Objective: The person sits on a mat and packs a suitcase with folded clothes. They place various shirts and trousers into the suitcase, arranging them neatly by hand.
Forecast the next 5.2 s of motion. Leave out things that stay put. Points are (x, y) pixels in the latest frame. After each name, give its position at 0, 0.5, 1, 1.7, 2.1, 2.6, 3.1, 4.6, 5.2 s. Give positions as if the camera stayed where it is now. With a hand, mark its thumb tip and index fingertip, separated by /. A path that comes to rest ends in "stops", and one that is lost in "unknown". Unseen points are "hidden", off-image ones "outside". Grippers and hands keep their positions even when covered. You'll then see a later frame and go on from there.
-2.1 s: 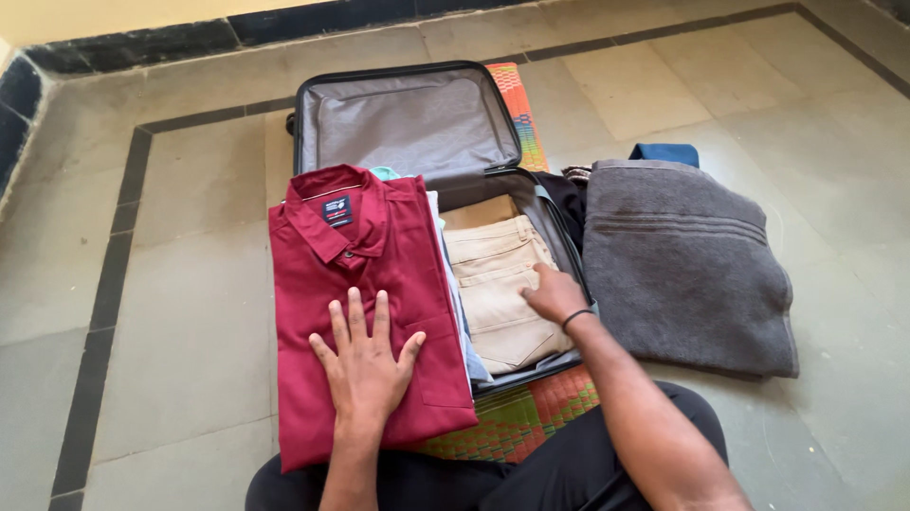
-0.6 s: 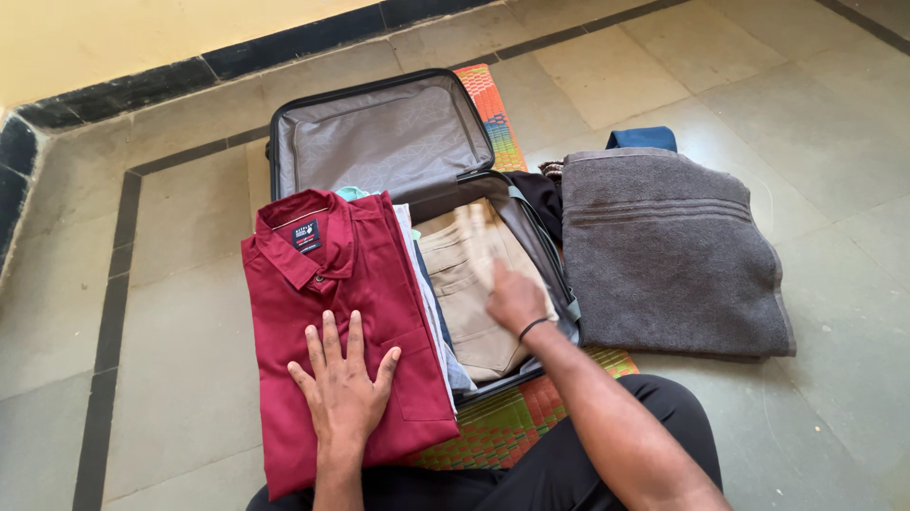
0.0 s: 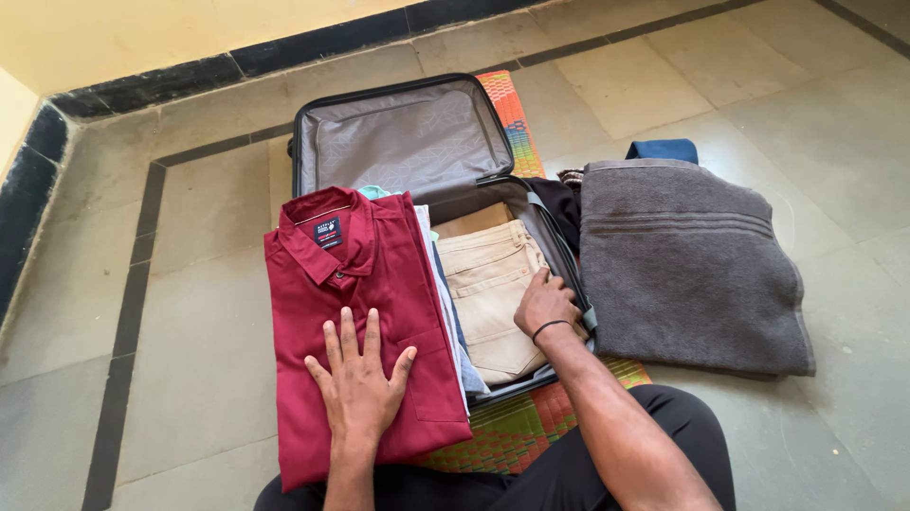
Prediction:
maroon folded shirt: (364, 329) (364, 329) (364, 329) (364, 329) (364, 329) (364, 329) (357, 327) (428, 358) (529, 287)
left hand: (411, 349)/(369, 310) (412, 349)/(370, 310) (412, 349)/(369, 310) (413, 349)/(371, 310) (406, 347)/(364, 308) (407, 346)/(365, 308) (402, 346)/(361, 312) (525, 434)/(523, 383) (481, 345)/(469, 320)
right hand: (530, 299)/(549, 266) (518, 321)/(550, 266) (528, 301)/(540, 288) (498, 307)/(502, 293) (509, 279)/(522, 236) (480, 325)/(493, 284) (423, 322)/(432, 323) (466, 331)/(427, 348) (574, 256)/(537, 264)

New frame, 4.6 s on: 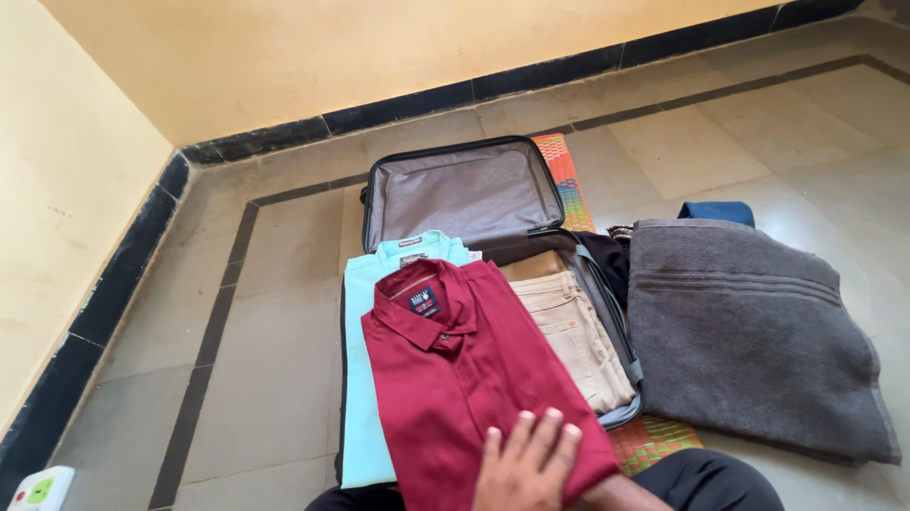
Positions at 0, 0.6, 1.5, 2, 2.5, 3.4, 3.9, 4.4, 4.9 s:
maroon folded shirt: (476, 386) (577, 329) (550, 326) (547, 332) (535, 318) (545, 335) (542, 334) (540, 326) (539, 320)
left hand: (567, 477)/(568, 423) (528, 379)/(517, 356) (524, 403)/(517, 367) (532, 404)/(525, 388) (517, 380)/(510, 357) (537, 407)/(527, 391) (537, 407)/(529, 399) (525, 399)/(514, 377) (554, 397)/(542, 369)
right hand: (513, 367)/(475, 379) (624, 305)/(586, 310) (580, 289)/(573, 249) (594, 312)/(593, 265) (574, 275)/(572, 241) (546, 260)/(551, 249) (548, 254)/(550, 249) (553, 254)/(553, 246) (539, 259)/(544, 228)

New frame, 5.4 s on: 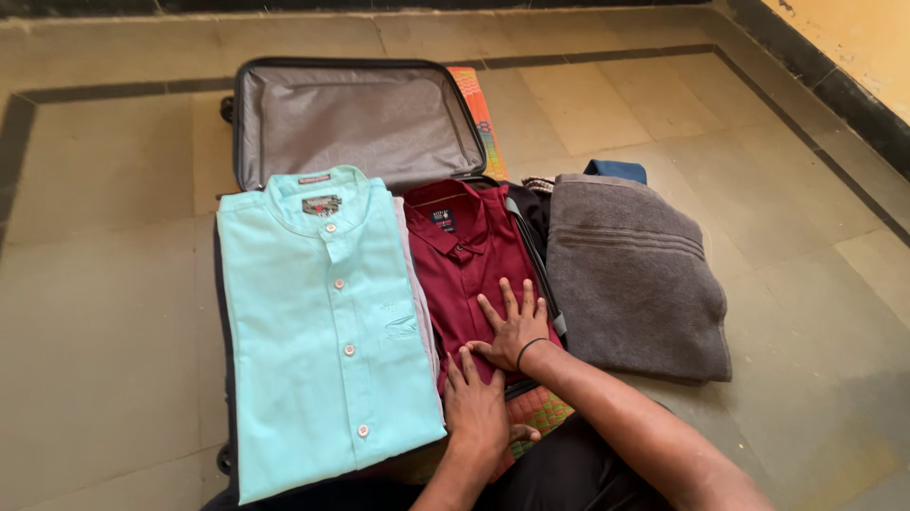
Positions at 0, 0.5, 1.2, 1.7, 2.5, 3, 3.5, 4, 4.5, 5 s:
maroon folded shirt: (473, 281) (482, 275) (506, 286) (503, 295) (519, 279) (496, 295) (520, 296) stops
light blue folded shirt: (327, 326) (327, 326) (327, 326) (327, 326) (327, 326) (327, 326) (330, 321) (324, 299) (374, 322) (347, 316)
black folded shirt: (223, 319) (223, 319) (223, 319) (223, 319) (223, 319) (223, 319) (223, 319) (235, 307) (279, 354) (253, 349)
left hand: (536, 442)/(496, 359) (531, 372)/(451, 333) (506, 230)/(500, 211) (510, 239)/(505, 210) (528, 379)/(516, 359) (458, 396)/(451, 366) (409, 467)/(420, 368) (384, 400)/(389, 346) (526, 402)/(494, 359) (437, 448)/(452, 374)
right hand: (467, 345)/(482, 293) (461, 309)/(475, 265) (476, 291)/(503, 248) (481, 279)/(503, 242) (551, 341)/(546, 346) (524, 355)/(523, 350) (440, 323)/(427, 324) (449, 312)/(426, 324) (483, 380)/(455, 346) (400, 362)/(367, 353)

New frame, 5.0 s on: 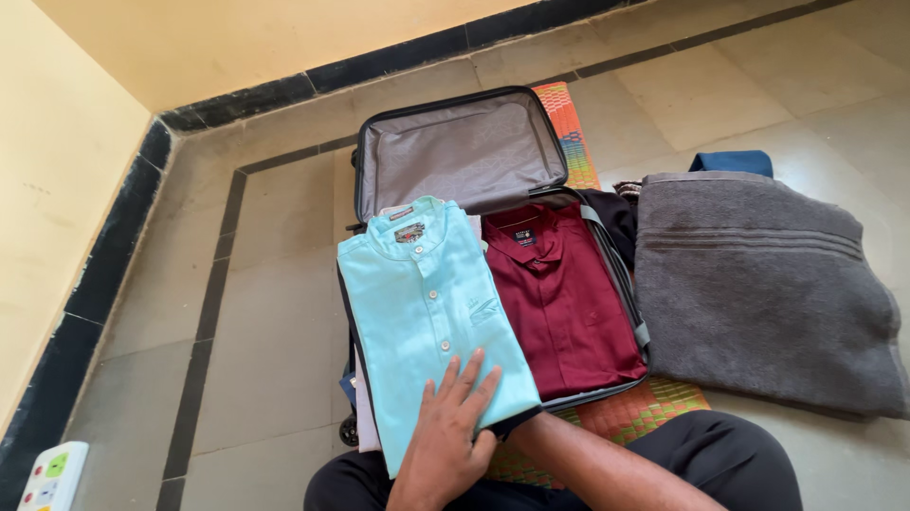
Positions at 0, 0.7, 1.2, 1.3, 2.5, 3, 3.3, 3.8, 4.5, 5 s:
light blue folded shirt: (434, 324) (433, 293) (620, 322) (651, 303) (560, 291) stops
black folded shirt: (358, 348) (433, 338) stops
left hand: (485, 432)/(497, 369) (461, 363)/(443, 314) (688, 469)/(688, 438) (680, 473)/(660, 426) (617, 414)/(579, 371) (637, 415)/(558, 365) (602, 401)/(582, 358) (612, 436)/(568, 355) (614, 432)/(599, 371) (609, 421)/(588, 389)
right hand: (480, 365)/(453, 357) (532, 309)/(519, 300) (577, 314)/(549, 311) (591, 305)/(562, 303) (602, 287)/(602, 257) (631, 354)/(620, 307) (629, 352)/(624, 309) (605, 360)/(611, 359) (547, 344)/(571, 285) (625, 320)/(632, 321)

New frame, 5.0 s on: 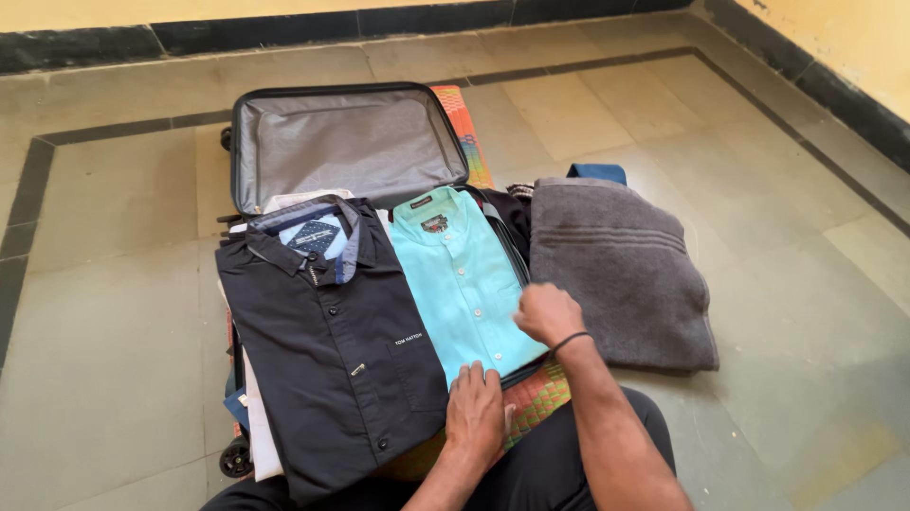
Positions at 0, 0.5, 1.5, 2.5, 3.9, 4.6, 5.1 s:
left hand: (511, 408)/(492, 379) (509, 408)/(476, 399) (507, 412)/(480, 386) (511, 411)/(487, 376) (489, 403)/(467, 361) (289, 371)/(251, 383) (288, 373)/(306, 353)
right hand: (522, 313)/(527, 313) (522, 346)/(525, 339) (526, 353)/(517, 344) (517, 344)/(513, 344) (417, 269)/(429, 229) (407, 371)/(428, 362) (437, 348)/(415, 337)

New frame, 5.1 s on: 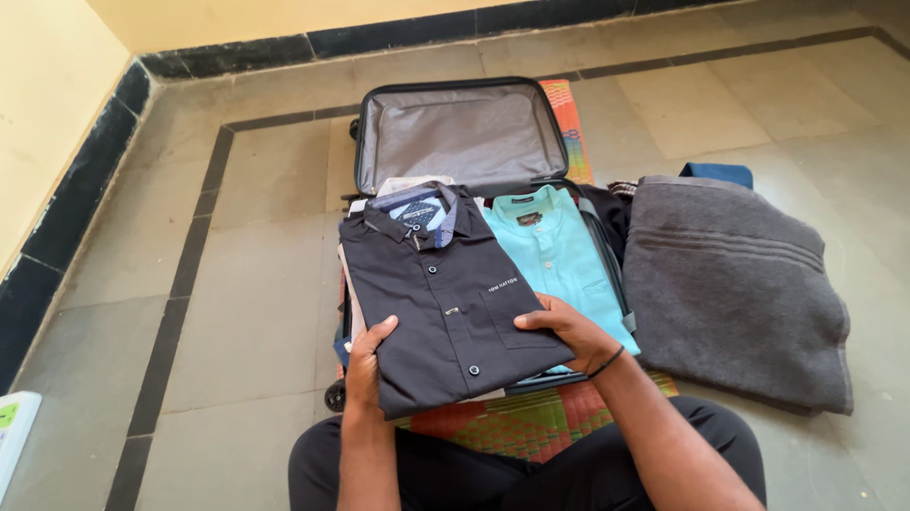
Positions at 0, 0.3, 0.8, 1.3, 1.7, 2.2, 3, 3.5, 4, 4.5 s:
black folded shirt: (444, 298) (486, 292) (606, 320) (582, 280) (570, 286) (564, 261) (558, 271) (562, 275) (561, 272) (555, 269)
left hand: (388, 319)/(404, 306) (441, 326)/(464, 309) (557, 353)/(551, 305) (536, 342)/(525, 301) (526, 355)/(514, 316) (519, 337)/(514, 302) (586, 379)/(564, 336) (552, 370)/(562, 333) (594, 376)/(551, 346) (583, 338)/(529, 298)
right hand: (520, 320)/(501, 308) (595, 275)/(536, 267) (638, 236)/(584, 232) (650, 216)/(603, 220) (601, 242)/(580, 254) (593, 231)/(581, 230) (584, 284)/(593, 275) (584, 357)/(599, 349) (603, 350)/(607, 343) (587, 339)/(593, 340)

